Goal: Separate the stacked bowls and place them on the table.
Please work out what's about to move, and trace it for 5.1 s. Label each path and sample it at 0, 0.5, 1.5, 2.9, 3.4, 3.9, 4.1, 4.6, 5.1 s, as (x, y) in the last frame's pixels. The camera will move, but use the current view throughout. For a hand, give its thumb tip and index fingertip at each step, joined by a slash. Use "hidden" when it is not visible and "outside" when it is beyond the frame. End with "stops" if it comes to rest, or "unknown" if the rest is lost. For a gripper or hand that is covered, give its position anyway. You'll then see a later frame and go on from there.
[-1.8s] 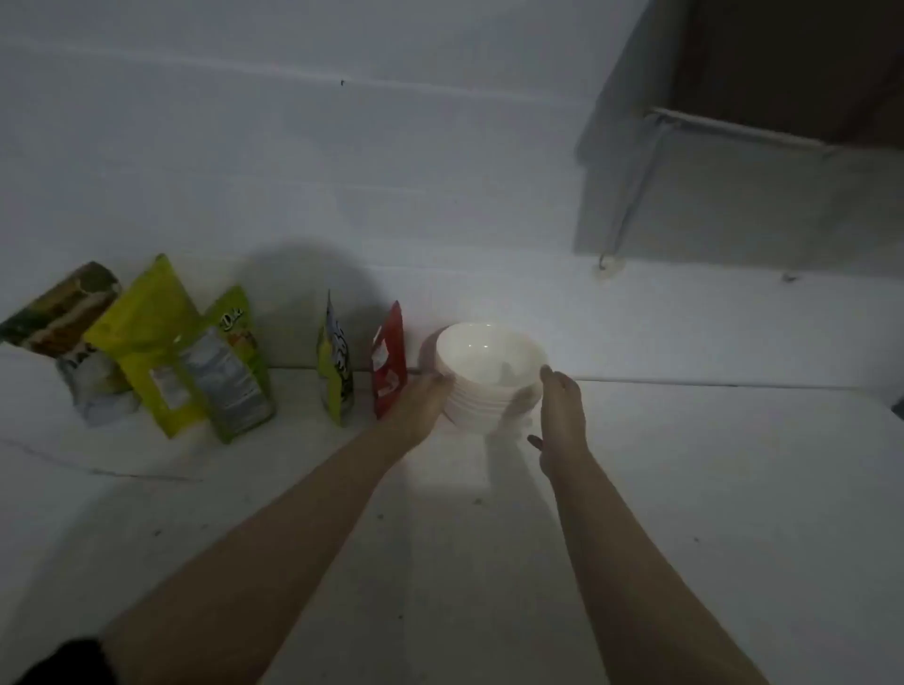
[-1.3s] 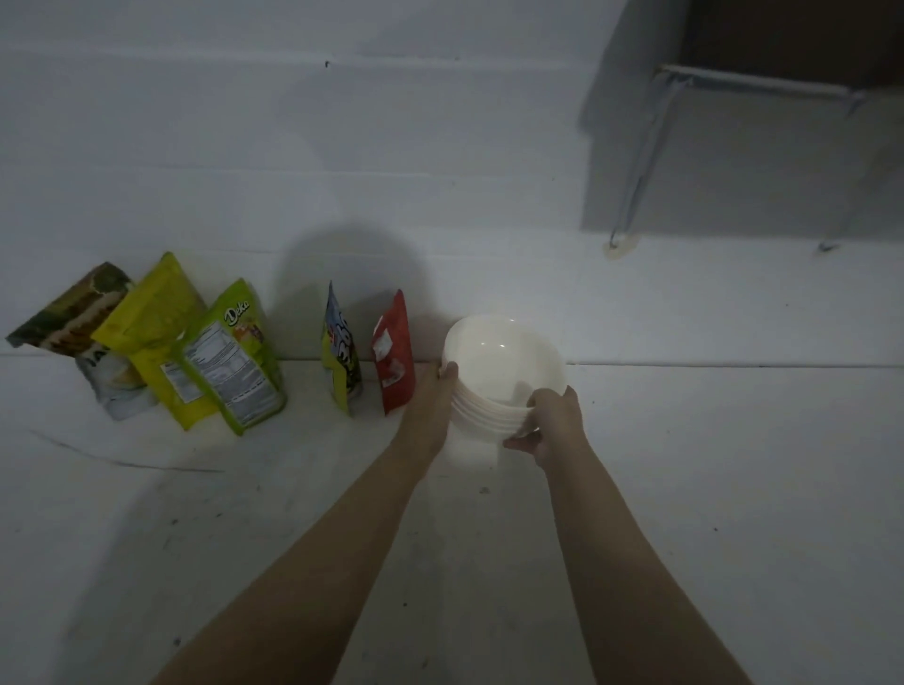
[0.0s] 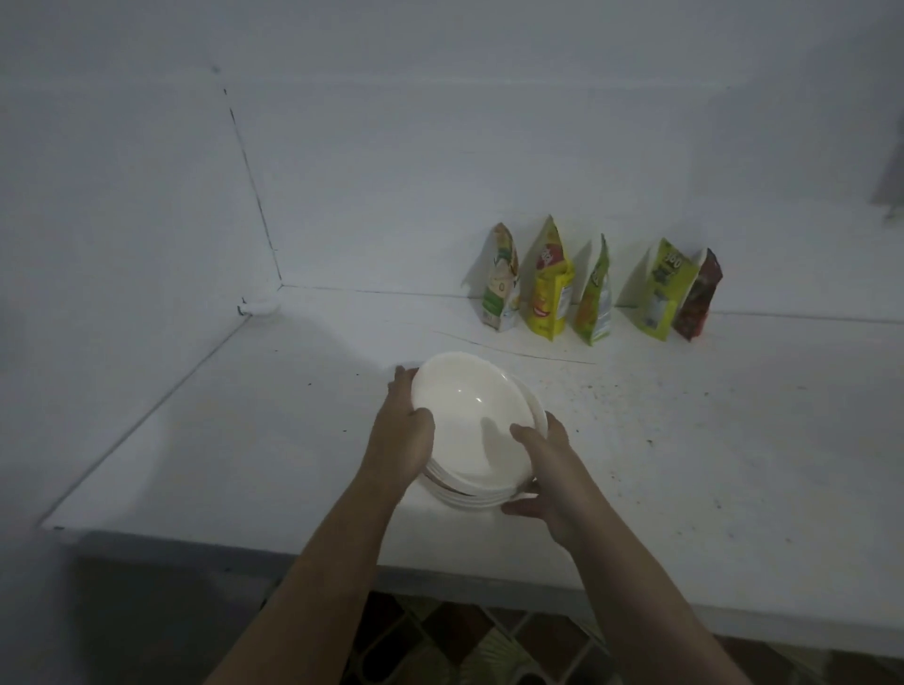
small white bowl: (473, 421) (487, 364) (846, 401) (855, 385) stops
small white bowl: hidden hidden (755, 397) (695, 361) (692, 368) stops
small white bowl: hidden hidden hidden (607, 394) (638, 410) (616, 312) (562, 284) (511, 340) (509, 352)
small white bowl: hidden hidden hidden hidden hidden (564, 315) (477, 293) (393, 343) (387, 351)
large white bowl: (469, 499) (473, 476) stops
left hand: (423, 418)/(416, 364) (445, 387)/(433, 326) (716, 384)/(691, 384) (583, 393)/(574, 396) (602, 404)/(600, 403) (530, 309)/(521, 304) (439, 278)/(418, 284) (356, 343)/(348, 354) (356, 371)/(332, 360)
right hand: (512, 426)/(529, 408) (540, 381)/(560, 353) outside (726, 384)/(716, 380) (744, 385)/(730, 390) (680, 315)/(676, 285) (610, 302)/(609, 275) (526, 363)/(543, 347) (545, 361)/(553, 357)

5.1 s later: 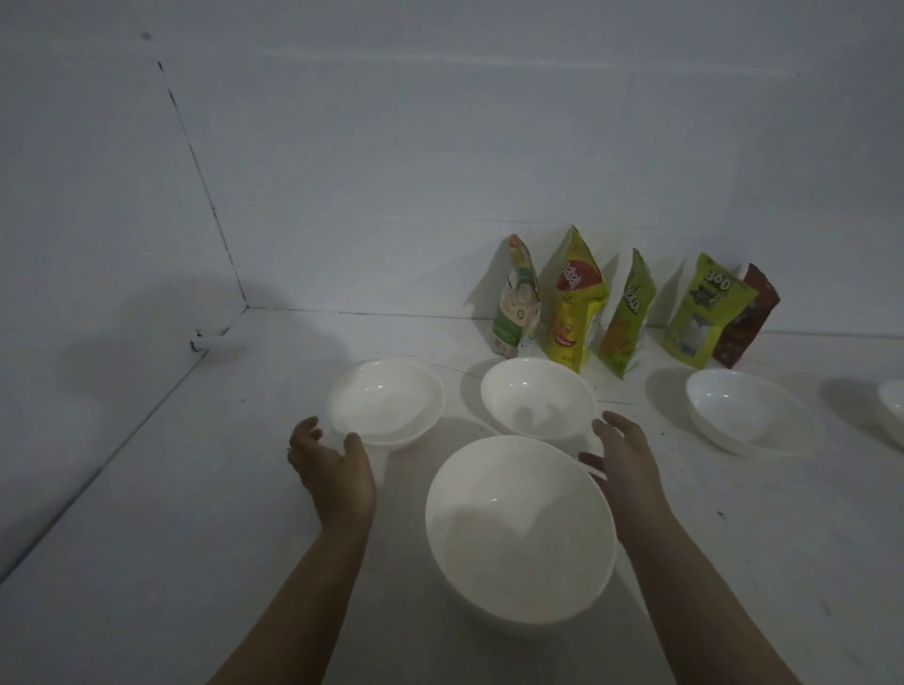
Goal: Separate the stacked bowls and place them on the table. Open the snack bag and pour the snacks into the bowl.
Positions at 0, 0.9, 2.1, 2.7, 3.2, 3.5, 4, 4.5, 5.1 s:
large white bowl: (520, 528) (651, 527) (643, 453) (852, 490) outside outside outside stops
large white bowl: hidden (601, 537) (589, 431) (787, 449) (714, 495) stops
beige and green snack bag: (517, 298) (517, 298) (517, 298) (517, 298) (517, 298) (517, 298) (517, 298) (530, 294) (527, 262)
left hand: (350, 436)/(317, 422) (635, 489)/(596, 413) (624, 455)/(609, 366) (841, 465)/(821, 395) (660, 482)/(653, 474) (658, 485)/(641, 472) (660, 364)/(653, 347) (545, 250)/(506, 259) (516, 232)/(527, 242)
right hand: (595, 420)/(600, 411) (647, 439)/(602, 464) (654, 391)/(635, 388) outside outside outside (807, 355)/(789, 332) (659, 237)/(645, 228) (626, 251)/(612, 243)

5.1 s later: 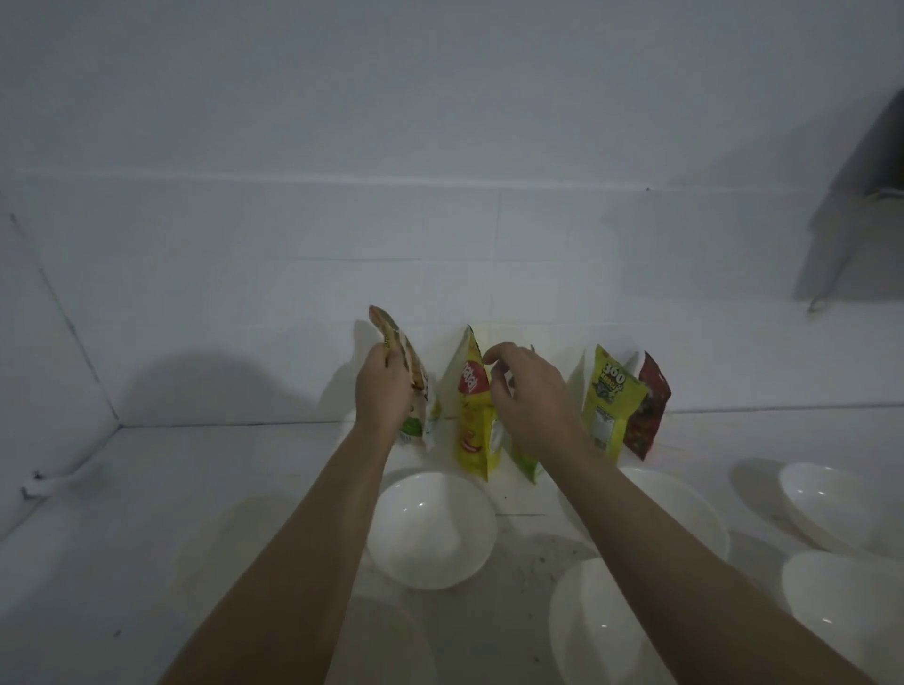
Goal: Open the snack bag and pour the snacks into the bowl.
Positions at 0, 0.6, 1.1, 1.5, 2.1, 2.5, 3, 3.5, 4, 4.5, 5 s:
beige and green snack bag: (407, 379) (351, 502) (134, 628) (63, 633) (48, 665) outside outside outside outside outside outside
left hand: (390, 350)/(405, 358) (292, 510)/(326, 525) outside/(48, 623) outside outside outside outside outside outside outside outside
right hand: (497, 371)/(485, 360) (543, 484)/(523, 465) (255, 595)/(206, 592) (86, 590)/(36, 591) outside outside outside outside outside outside outside

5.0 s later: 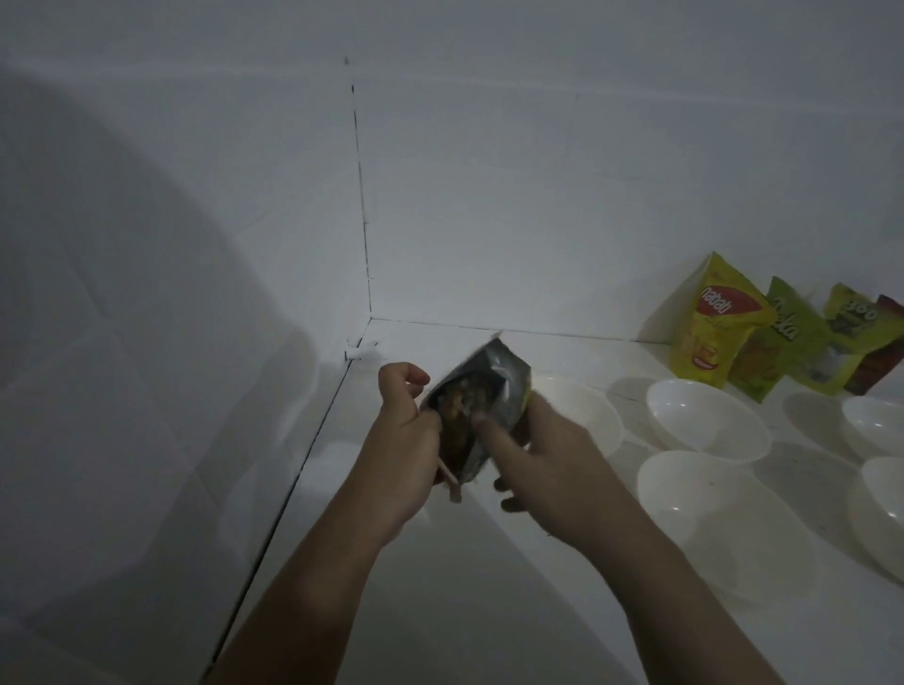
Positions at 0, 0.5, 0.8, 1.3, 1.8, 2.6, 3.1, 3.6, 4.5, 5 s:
beige and green snack bag: (477, 412) (495, 392) (494, 406) (510, 347) (517, 344) (508, 331) (484, 325) (477, 326) (480, 319) (648, 329)
left hand: (429, 403)/(425, 370) (414, 358)/(437, 380) (445, 414)/(464, 420) (449, 336)/(464, 335) (432, 322)/(445, 325) (424, 280)/(440, 296) (389, 291)/(413, 301) (381, 292)/(403, 304) (381, 295)/(404, 304) (556, 297)/(575, 311)
right hand: (480, 419)/(485, 435) (537, 404)/(506, 412) (531, 361)/(517, 418) (564, 335)/(594, 378) (589, 293)/(575, 303) (583, 320)/(576, 328) (563, 296)/(556, 306) (560, 299)/(549, 303) (571, 286)/(554, 282) (755, 300)/(740, 298)

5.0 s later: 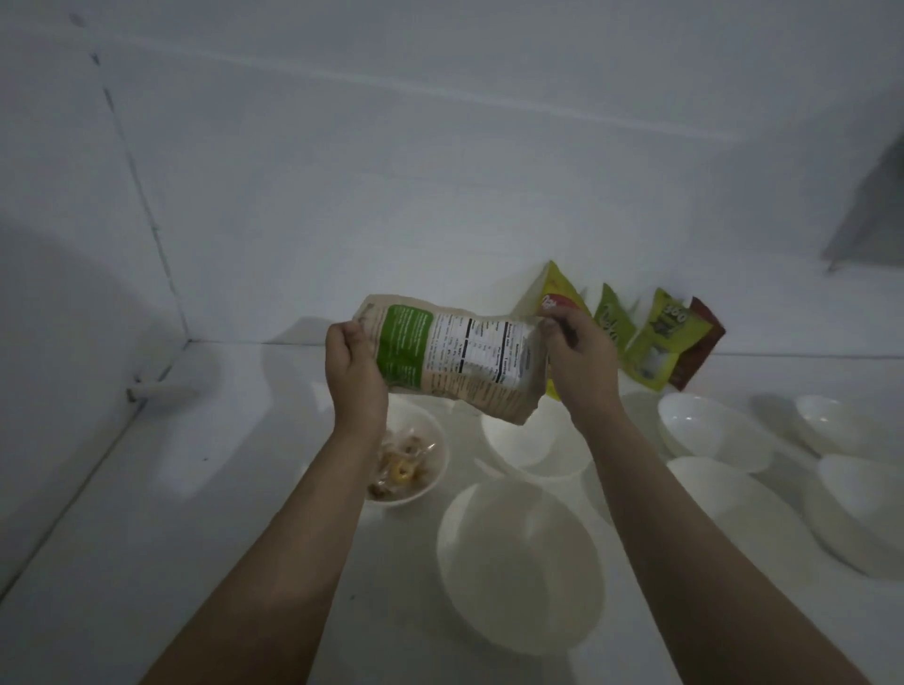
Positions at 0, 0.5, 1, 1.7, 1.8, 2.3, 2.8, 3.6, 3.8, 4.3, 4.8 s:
beige and green snack bag: (451, 356) (488, 371) (500, 368) (507, 361) (510, 362) (533, 373) (556, 366) (574, 359) (578, 360) (577, 356) (571, 361)
left hand: (350, 324)/(371, 339) (414, 317)/(426, 336) (429, 314)/(441, 332) (445, 301)/(453, 319) (445, 305)/(453, 320) (492, 311)/(492, 318) (545, 315)/(515, 319) (564, 300)/(533, 305) (559, 308)/(551, 307) (541, 325)/(546, 313) (536, 392)/(535, 377)
right hand: (553, 320)/(539, 319) (559, 358)/(549, 367) (565, 366)/(559, 369) (571, 369)/(564, 374) (573, 366)/(565, 368) (522, 289)/(518, 295) (617, 299)/(605, 287) (624, 313)/(616, 282) (615, 323)/(622, 300) (619, 309)/(629, 300) (633, 303)/(641, 289)

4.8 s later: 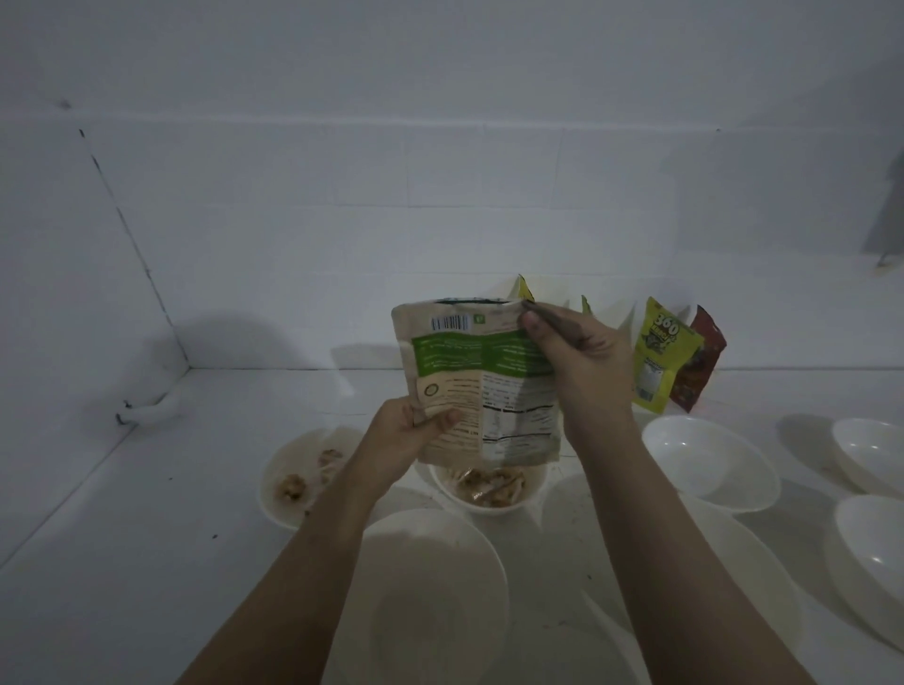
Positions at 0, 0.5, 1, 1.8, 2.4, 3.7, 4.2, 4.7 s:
beige and green snack bag: (480, 383) (483, 369) (466, 359) (388, 353) (477, 371) outside hidden outside
left hand: (459, 415)/(462, 399) (448, 302)/(461, 307) (416, 299)/(432, 301) (290, 368)/(308, 349) (367, 401)/(369, 384) outside outside outside
right hand: (528, 317)/(527, 302) (531, 312)/(529, 296) (486, 424)/(481, 391) (470, 395)/(460, 389) (571, 422)/(551, 413) unknown

